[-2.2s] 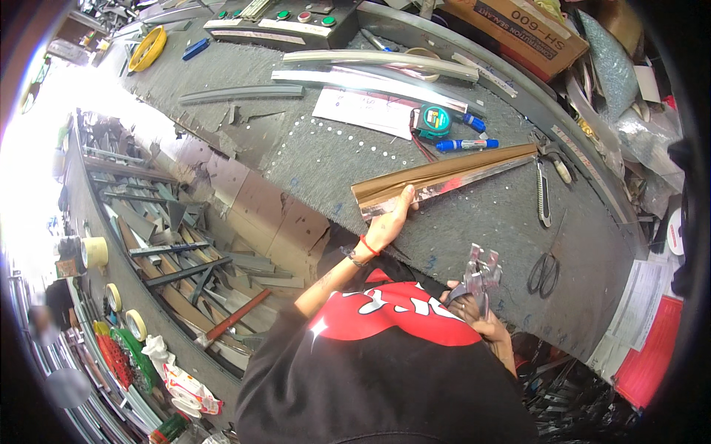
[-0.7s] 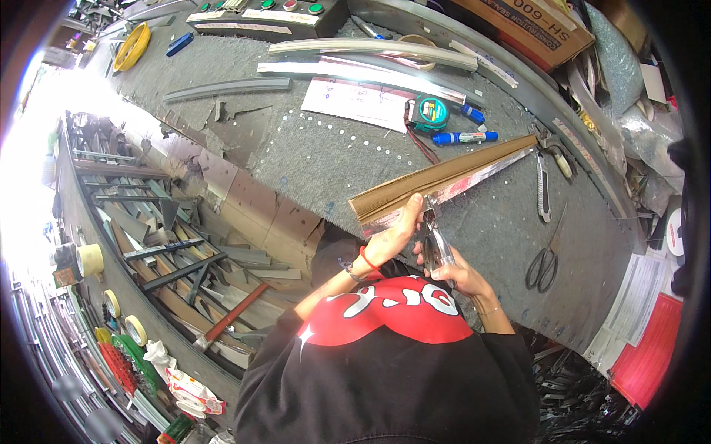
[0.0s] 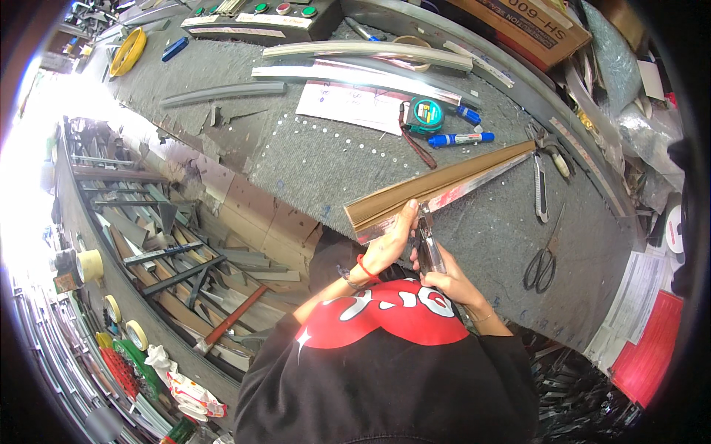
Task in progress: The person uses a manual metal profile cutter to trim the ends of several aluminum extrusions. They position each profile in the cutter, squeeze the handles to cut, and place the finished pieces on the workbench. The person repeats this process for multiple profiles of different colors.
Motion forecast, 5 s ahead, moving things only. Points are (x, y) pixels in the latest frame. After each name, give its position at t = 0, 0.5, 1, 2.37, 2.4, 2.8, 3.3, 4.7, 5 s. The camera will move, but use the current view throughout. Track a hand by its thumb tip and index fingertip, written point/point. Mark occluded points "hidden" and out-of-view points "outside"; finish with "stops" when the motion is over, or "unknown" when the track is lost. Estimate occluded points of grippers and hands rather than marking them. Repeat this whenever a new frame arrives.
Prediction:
brown aluminum profile: (440, 189) (437, 176) (425, 169) (435, 201) (433, 201) (458, 200) (445, 185) (415, 193) (427, 181)
metal profile cutter pliers: (427, 243) (429, 233) (422, 228) (454, 200) (447, 200) (437, 211) (418, 213) (431, 236) (426, 250)
left hand: (412, 204)/(416, 220) (415, 208)/(416, 204) (394, 197)/(394, 218) (381, 219)/(378, 210) (381, 218)/(378, 210) (377, 217)/(377, 211) (380, 229)/(392, 207) (374, 195)/(387, 208) (389, 200)/(400, 216)
right hand: (423, 278)/(413, 244) (418, 250)/(414, 236) (432, 272)/(415, 243) (439, 248)/(440, 207) (431, 249)/(431, 207) (413, 255)/(419, 208) (406, 258)/(404, 222) (419, 291)/(420, 227) (421, 304)/(426, 244)

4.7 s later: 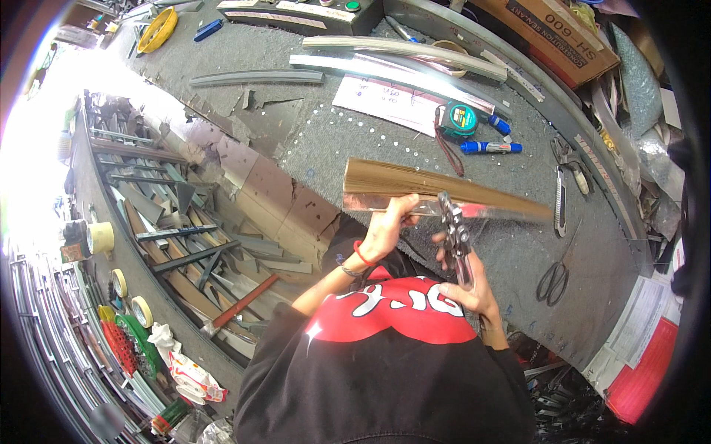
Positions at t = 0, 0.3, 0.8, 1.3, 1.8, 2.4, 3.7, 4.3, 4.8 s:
brown aluminum profile: (444, 194) (457, 184) (464, 199) (464, 198) (465, 198) (459, 191) (413, 186) (404, 191) (411, 201)
metal profile cutter pliers: (457, 238) (448, 252) (446, 252) (443, 253) (435, 249) (438, 239) (518, 217) (505, 187) (506, 186)
left hand: (405, 192)/(416, 206) (420, 198)/(428, 215) (433, 213)/(427, 236) (437, 212)/(430, 245) (433, 217)/(433, 239) (425, 203)/(414, 231) (456, 189)/(457, 179) (458, 177)/(453, 173) (461, 193)/(462, 187)
right hand: (440, 291)/(446, 228) (439, 304)/(448, 246) (453, 293)/(430, 245) (444, 294)/(433, 237) (426, 285)/(420, 247) (437, 270)/(434, 252) (488, 251)/(494, 219) (482, 219)/(486, 182) (481, 227)/(483, 190)

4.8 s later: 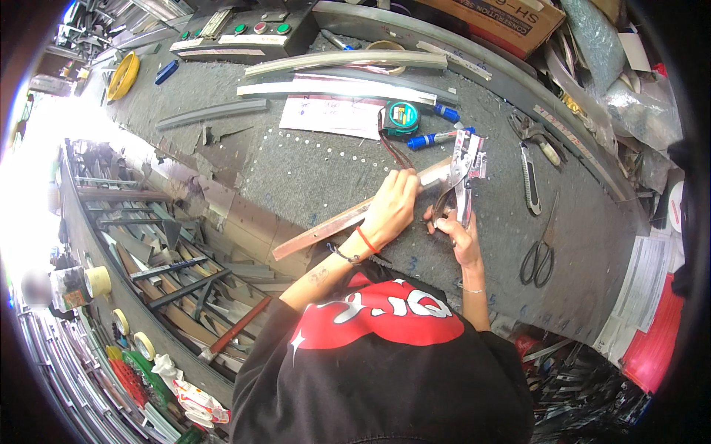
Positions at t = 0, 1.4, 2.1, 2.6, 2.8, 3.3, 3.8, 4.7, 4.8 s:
brown aluminum profile: (368, 208) (355, 186) (296, 193) (310, 177) (290, 181) (283, 183) (300, 196) (294, 223) (295, 222)
metal profile cutter pliers: (461, 174) (440, 192) (404, 162) (401, 156) (404, 154) (382, 196) (383, 204) (378, 213) (380, 210)
left hand: (417, 191)/(417, 184) (375, 180)/(394, 188) (348, 171)/(368, 176) (360, 171)/(375, 181) (346, 168)/(362, 177) (319, 163)/(344, 167) (342, 173)/(353, 179) (346, 188)/(356, 182) (348, 186)/(359, 181)
right hand: (441, 221)/(439, 184) (425, 250)/(415, 201) (405, 234)/(387, 176) (405, 227)/(383, 170) (407, 228)/(387, 171) (384, 246)/(371, 199) (393, 249)/(368, 197) (386, 255)/(362, 203) (387, 249)/(364, 203)

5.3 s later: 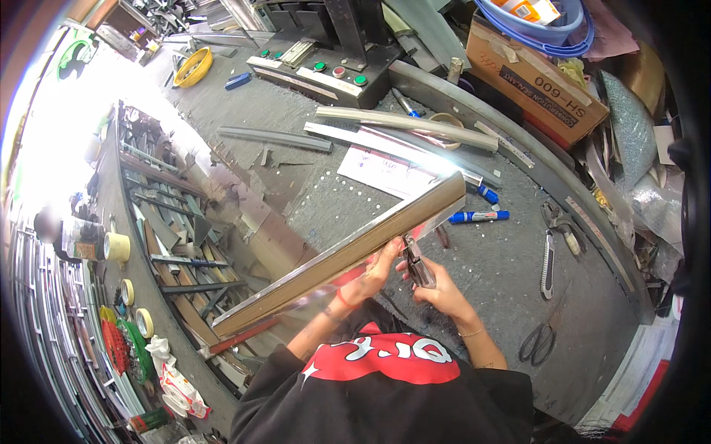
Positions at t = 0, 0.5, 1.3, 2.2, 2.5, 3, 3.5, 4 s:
brown aluminum profile: (349, 254) (283, 257) (228, 153) (263, 153) (221, 105) stops
metal profile cutter pliers: (416, 263) (362, 245) (322, 204) (366, 218) (365, 219) (410, 231) (396, 211) (360, 175)
gray-silver aluminum profile: (274, 137) (274, 137) (274, 137) (280, 151) (236, 100) stops
teal and silver aluminum profile: (397, 148) (397, 148) (397, 148) (397, 148) (397, 148) (397, 148) (395, 166) (394, 169)
left hand: (395, 242)/(404, 235) (344, 221)/(353, 220) (265, 151)/(278, 164) (265, 156)/(267, 141) (258, 145)/(263, 112) (376, 210)/(387, 213) (329, 161)/(334, 146) (326, 160)/(326, 156)
right hand: (414, 293)/(401, 261) (358, 268)/(348, 258) (326, 242)/(320, 222) (365, 242)/(361, 236) (361, 247)/(360, 237) (351, 240)/(417, 218) (377, 220)/(391, 200) (331, 195)/(349, 177)

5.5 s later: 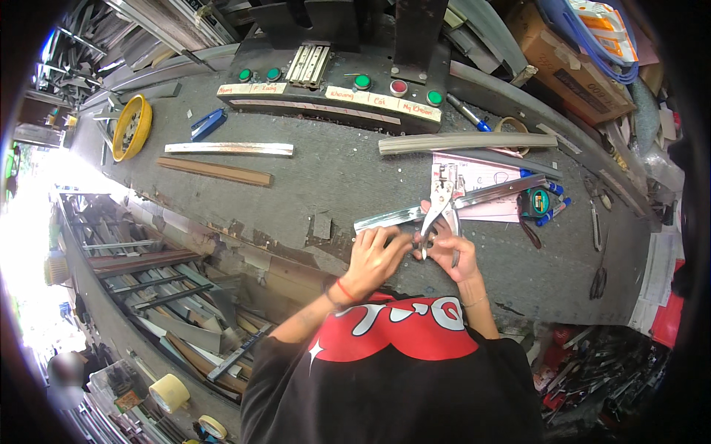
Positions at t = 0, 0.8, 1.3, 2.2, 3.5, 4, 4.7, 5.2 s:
metal profile cutter pliers: (442, 204) (455, 229) (479, 228) (441, 255) (477, 246) stops
teal and silver aluminum profile: (455, 203) (441, 209) (454, 196) (449, 191) (465, 184) (461, 184) (452, 185) (446, 190)
left hand: (407, 243)/(412, 227) (387, 218)/(397, 229) (416, 215)/(424, 230) (414, 207)/(418, 228) (398, 204)/(394, 198) (399, 192)/(392, 188) (405, 217)/(410, 199) (397, 208)/(409, 224)
right hand: (442, 243)/(427, 205) (448, 278)/(439, 233) (456, 269)/(456, 234) (429, 298)/(432, 258) (441, 235)/(441, 204) (418, 213)/(417, 195) (419, 193)/(409, 205) (420, 195)/(415, 209)

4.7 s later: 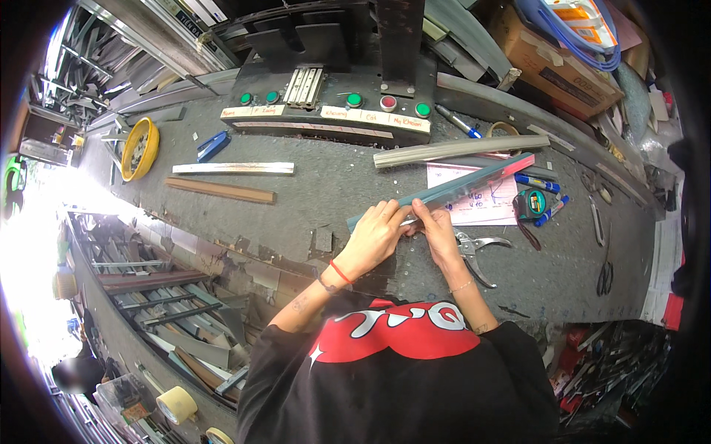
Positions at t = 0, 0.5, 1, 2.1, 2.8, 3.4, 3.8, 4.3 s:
metal profile cutter pliers: (471, 249) (471, 249) (471, 249) (430, 264) (424, 265) (435, 265) (420, 247) (419, 244)
teal and silver aluminum profile: (447, 193) (441, 198) (438, 197) (437, 213) (437, 215) (434, 200) (429, 188) (423, 191)
left hand: (403, 227)/(406, 209) (394, 219)/(407, 234) (398, 210)/(405, 227) (410, 233)/(418, 244) (412, 235)/(419, 246) (422, 223)/(434, 232) (417, 204)/(428, 209) (413, 203)/(424, 225)
right hand: (415, 202)/(407, 216) (416, 204)/(413, 218) (473, 284)/(492, 231) (436, 302)/(426, 265) (432, 303)/(422, 261) (436, 274)/(428, 248) (424, 252)/(416, 221) (429, 255)/(418, 221)

